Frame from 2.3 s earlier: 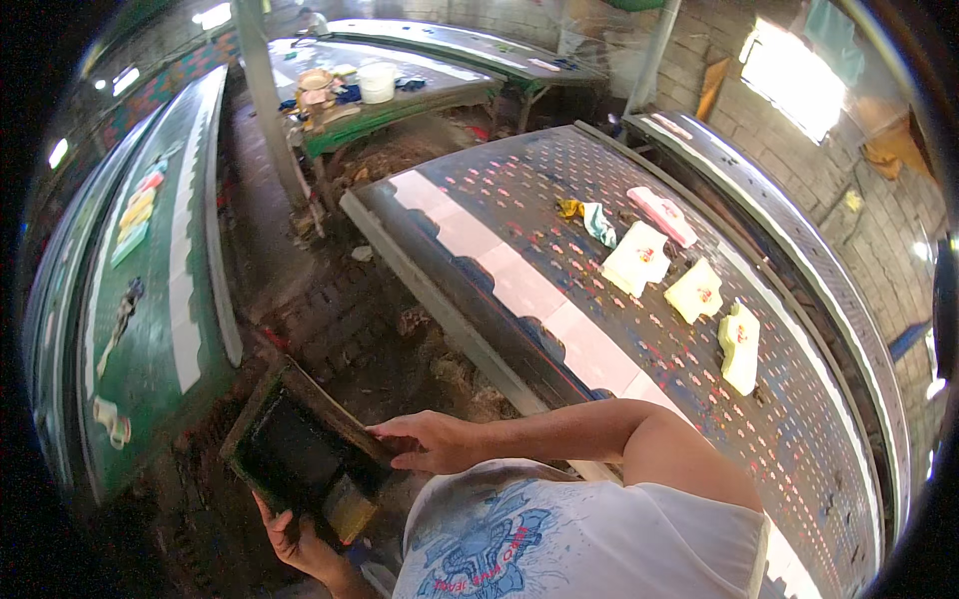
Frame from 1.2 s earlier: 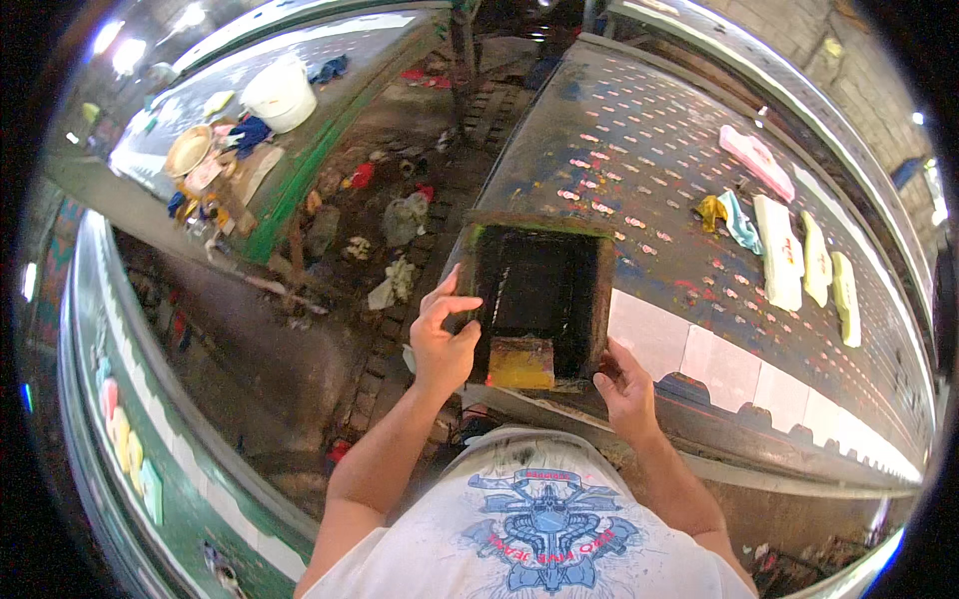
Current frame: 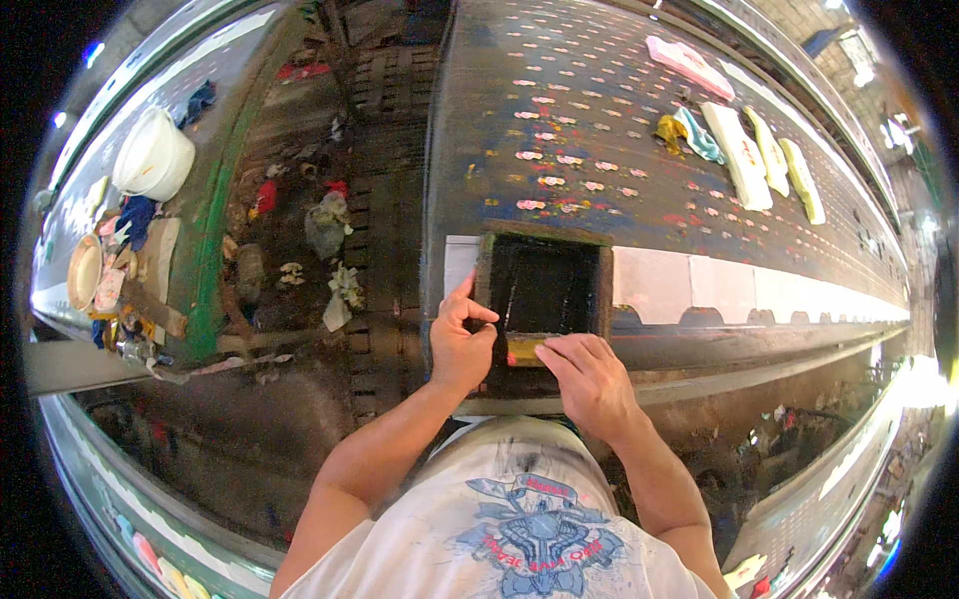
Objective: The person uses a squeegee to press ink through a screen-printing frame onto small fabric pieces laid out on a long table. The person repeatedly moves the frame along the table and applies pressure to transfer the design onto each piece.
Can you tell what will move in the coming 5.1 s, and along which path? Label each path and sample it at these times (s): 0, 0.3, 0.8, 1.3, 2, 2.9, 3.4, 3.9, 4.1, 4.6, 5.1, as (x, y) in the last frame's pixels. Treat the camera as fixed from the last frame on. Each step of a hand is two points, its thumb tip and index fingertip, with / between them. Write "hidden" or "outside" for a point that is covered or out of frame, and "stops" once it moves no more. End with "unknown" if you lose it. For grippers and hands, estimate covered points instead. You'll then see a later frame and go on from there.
wooden screen-printing frame: (545, 304) (541, 305) (541, 308) (550, 302) (656, 307) (649, 308) (649, 311) (688, 306) (722, 309) stops
small yellow squeegee: (533, 350) (543, 336) (538, 301) (544, 362) (658, 358) (663, 268) (657, 349) (689, 358) (724, 353) (733, 352) (738, 277)
left hand: (489, 324)/(489, 319) (486, 314)/(488, 298) (482, 313)/(487, 294) (483, 328)/(498, 309) (597, 325)/(606, 314) (601, 327)/(609, 322) (602, 330)/(612, 326) (640, 330)/(653, 328) (679, 328)/(691, 325) (684, 327)/(692, 324) (692, 327)/(700, 326)
right hand: (563, 375)/(543, 350) (568, 345)/(547, 326) (559, 315)/(535, 293) (554, 380)/(548, 358) (670, 372)/(668, 359) (677, 271)/(660, 258) (666, 363)/(653, 341) (693, 369)/(695, 354) (728, 364)/(729, 351) (738, 364)/(736, 350) (748, 280)/(736, 267)

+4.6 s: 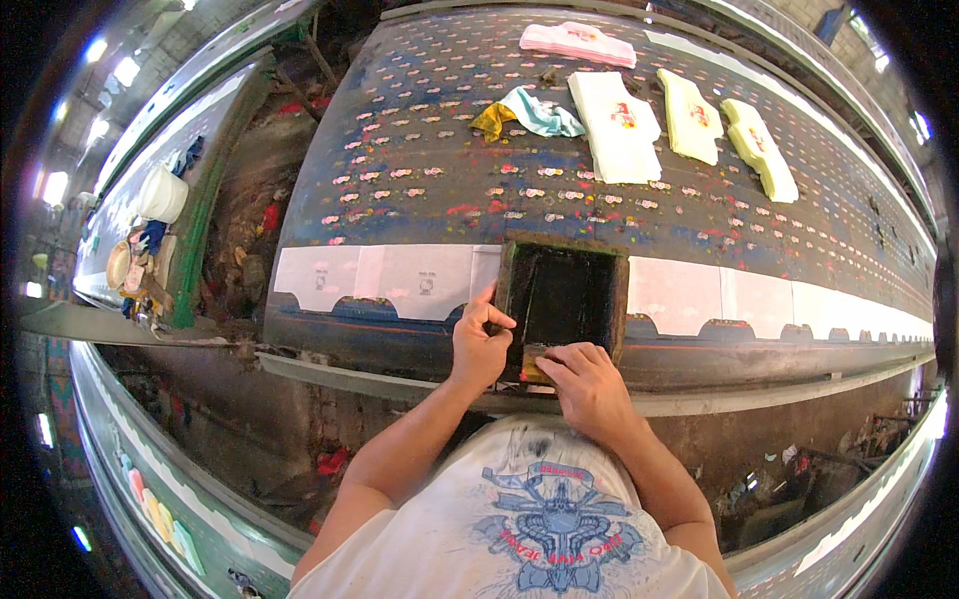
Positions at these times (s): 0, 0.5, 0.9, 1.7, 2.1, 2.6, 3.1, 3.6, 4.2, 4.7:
wooden screen-printing frame: (560, 311) (563, 310) (568, 312) (647, 311) (678, 318) (673, 318) (674, 322) (679, 317) (759, 323) (750, 322)
small yellow squeegee: (544, 364) (565, 267) (550, 337) (639, 366) (674, 366) (687, 327) (681, 320) (677, 369) (764, 366) (764, 368)
left hand: (505, 331)/(507, 327) (515, 332)/(520, 330) (517, 335)/(521, 330) (593, 332)/(602, 330) (623, 334)/(630, 331) (624, 339)/(632, 337) (631, 338)/(637, 336) (626, 335)/(635, 334) (711, 336)/(720, 333) (716, 337)/(722, 335)
right hand: (561, 383)/(543, 362) (585, 271)/(561, 255) (567, 352)/(543, 329) (653, 383)/(651, 364) (687, 383)/(683, 366) (702, 334)/(684, 322) (694, 333)/(677, 312) (691, 385)/(683, 362) (773, 376)/(773, 363) (770, 377)/(767, 362)

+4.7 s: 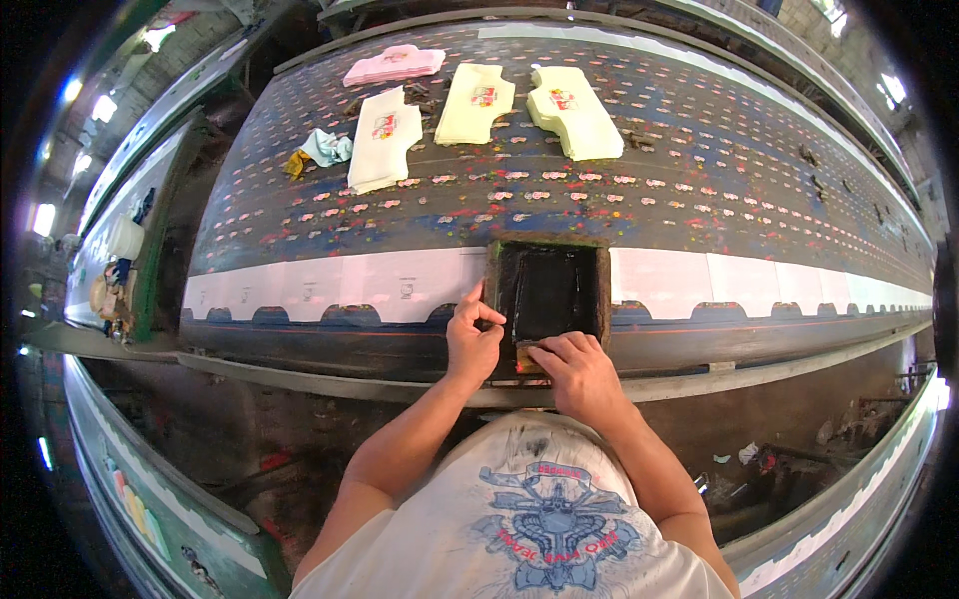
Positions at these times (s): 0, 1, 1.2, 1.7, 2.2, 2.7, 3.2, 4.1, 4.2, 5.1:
wooden screen-printing frame: (547, 305) (552, 311) (551, 312) (558, 307) (661, 308) (661, 306) (665, 306) (682, 305) (694, 307) (741, 305)
small yellow squeegee: (536, 358) (551, 283) (543, 336) (557, 363) (659, 355) (668, 351) (671, 262) (681, 354) (693, 353) (757, 342)
left hand: (497, 325)/(498, 323) (501, 321)/(504, 305) (503, 322)/(504, 303) (506, 330)/(519, 311) (609, 327)/(623, 310) (616, 327)/(623, 316) (624, 330)/(632, 323) (637, 326)/(649, 323) (650, 325)/(661, 323) (708, 324)/(715, 318)
right hand: (555, 369)/(535, 350) (567, 293)/(542, 277) (558, 350)/(534, 328) (611, 354)/(616, 334) (702, 356)/(703, 339) (680, 368)/(669, 346) (689, 268)/(672, 251) (717, 349)/(721, 329) (728, 345)/(729, 328) (764, 354)/(757, 336)

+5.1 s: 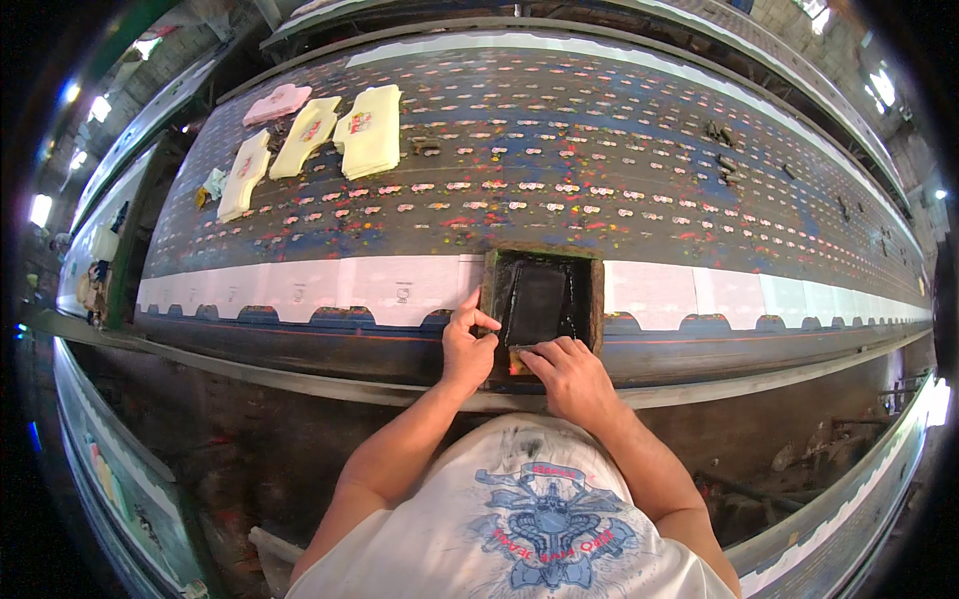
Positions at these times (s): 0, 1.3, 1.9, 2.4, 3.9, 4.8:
wooden screen-printing frame: (542, 314) (540, 318) (642, 319) (647, 316) (658, 319) (736, 317)
small yellow squeegee: (530, 361) (531, 366) (641, 365) (658, 363) (656, 365) (742, 357)
left hand: (491, 335)/(494, 329) (494, 337)/(498, 334) (595, 334)/(603, 331) (602, 338)/(607, 330) (610, 336)/(616, 332) (691, 334)/(698, 326)
right hand: (547, 377)/(527, 353) (554, 381)/(549, 355) (675, 371)/(680, 352) (663, 383)/(659, 360) (667, 378)/(665, 355) (752, 369)/(756, 351)

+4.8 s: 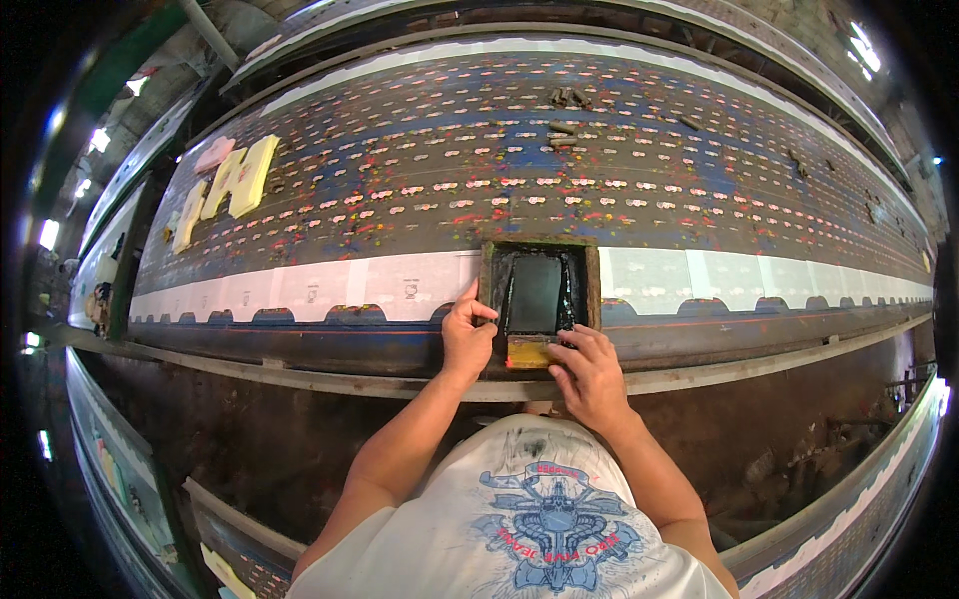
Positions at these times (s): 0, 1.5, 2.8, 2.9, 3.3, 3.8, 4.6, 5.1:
wooden screen-printing frame: (539, 304) (546, 303) (650, 302) (650, 301) (651, 301) (651, 303) (729, 301) (721, 299)
small yellow squeegee: (530, 353) (533, 345) (657, 343) (659, 339) (657, 254) (657, 339) (732, 342) (742, 338)
left hand: (494, 327)/(493, 317) (502, 329)/(504, 324) (606, 326)/(611, 320) (607, 326)/(613, 321) (610, 326)/(616, 322) (611, 327)/(617, 324) (687, 318)/(695, 315) (688, 320)/(694, 314)
right hand: (555, 369)/(554, 346) (552, 363)/(529, 336) (671, 355)/(655, 335) (676, 346)/(657, 329) (668, 265)/(651, 249) (673, 353)/(651, 328) (758, 344)/(762, 326) (747, 358)/(742, 336)

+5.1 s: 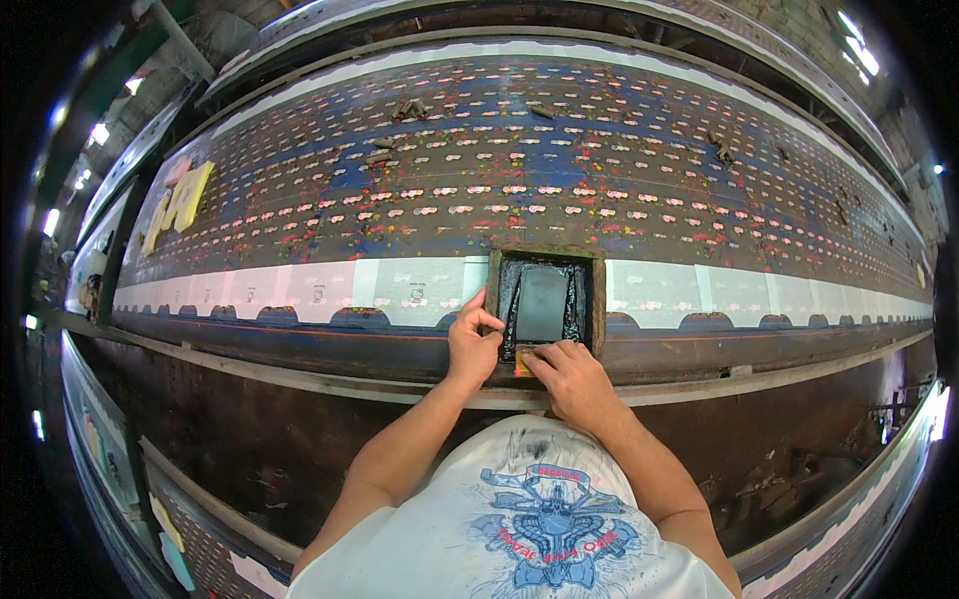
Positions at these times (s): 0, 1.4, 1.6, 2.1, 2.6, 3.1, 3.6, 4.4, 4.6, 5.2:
wooden screen-printing frame: (545, 311) (558, 310) (601, 312) (659, 314) (651, 317) (654, 317) (652, 316) (736, 315) (738, 314) (729, 315)
small yellow squeegee: (535, 361) (551, 361) (599, 361) (662, 358) (662, 357) (660, 273) (661, 354) (744, 352) stops
left hand: (498, 333)/(498, 328) (509, 338)/(515, 337) (553, 337)/(561, 334) (609, 337)/(616, 333) (608, 339)/(613, 336) (613, 340)/(619, 338) (614, 339)/(620, 336) (691, 332)/(701, 327) (692, 332)/(699, 324) (697, 335)/(704, 331)
right hand: (547, 386)/(529, 359) (565, 376)/(557, 355) (612, 374)/(607, 355) (673, 370)/(670, 355) (677, 366)/(662, 348) (676, 284)/(658, 266) (675, 365)/(658, 345) (753, 363)/(752, 349) (758, 364)/(757, 351) (758, 353)/(749, 339)

